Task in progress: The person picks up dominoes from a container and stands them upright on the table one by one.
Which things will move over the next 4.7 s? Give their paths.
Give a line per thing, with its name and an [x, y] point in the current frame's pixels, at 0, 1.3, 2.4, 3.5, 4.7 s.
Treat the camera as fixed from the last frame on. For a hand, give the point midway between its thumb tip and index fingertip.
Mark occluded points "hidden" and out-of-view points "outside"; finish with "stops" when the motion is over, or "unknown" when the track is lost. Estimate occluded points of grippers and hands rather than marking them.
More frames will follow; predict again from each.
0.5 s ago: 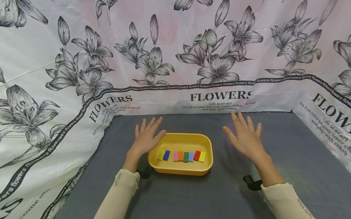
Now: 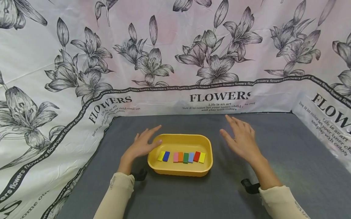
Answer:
left hand: [164, 133] [161, 142] stops
right hand: [225, 122] [213, 134] [194, 148] [203, 158] [199, 158]

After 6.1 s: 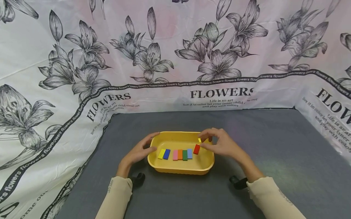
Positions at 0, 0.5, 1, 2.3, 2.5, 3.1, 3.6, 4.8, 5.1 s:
yellow domino: [200, 141] [217, 135] [221, 140] [222, 147] stops
right hand: [202, 142] [219, 134] [223, 139] [224, 146] [224, 146] [224, 145] [220, 139] [197, 152] [197, 152]

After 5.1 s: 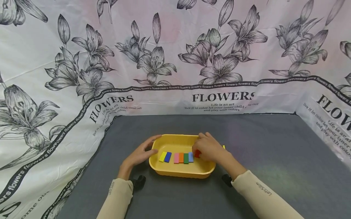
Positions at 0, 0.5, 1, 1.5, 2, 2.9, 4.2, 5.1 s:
red domino: [197, 153] [196, 154] [196, 156] [194, 152] [198, 143] [224, 137] [229, 148] [229, 150]
right hand: [199, 155] [199, 155] [199, 156] [194, 154] [199, 145] [225, 135] [230, 147] [231, 149]

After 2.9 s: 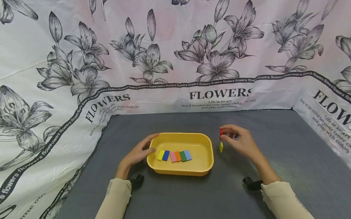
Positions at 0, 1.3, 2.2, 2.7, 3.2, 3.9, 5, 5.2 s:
red domino: [222, 134] [227, 145] [227, 147] [227, 147] [227, 146] hidden [227, 147] [227, 147]
right hand: [223, 132] [228, 144] [228, 147] [228, 146] [228, 143] [212, 139] [191, 154] [190, 155]

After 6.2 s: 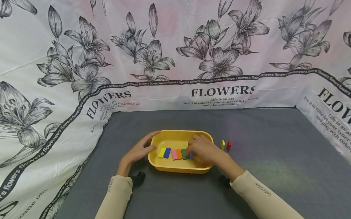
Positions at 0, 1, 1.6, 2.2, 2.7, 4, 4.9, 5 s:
light blue domino: [191, 155] [192, 157] [189, 155] [192, 148] [203, 143] [237, 135] [235, 145] [236, 146]
right hand: [193, 157] [192, 158] [190, 156] [194, 148] [205, 143] [238, 136] [238, 144] [238, 145]

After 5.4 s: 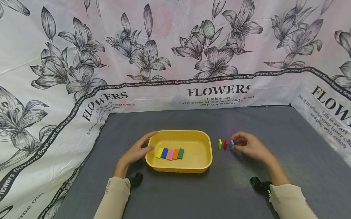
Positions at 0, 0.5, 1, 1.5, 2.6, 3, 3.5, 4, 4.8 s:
right hand: [234, 144] [234, 144] [231, 137] [218, 137] [183, 151] [182, 154] [182, 156] [183, 157] [183, 159]

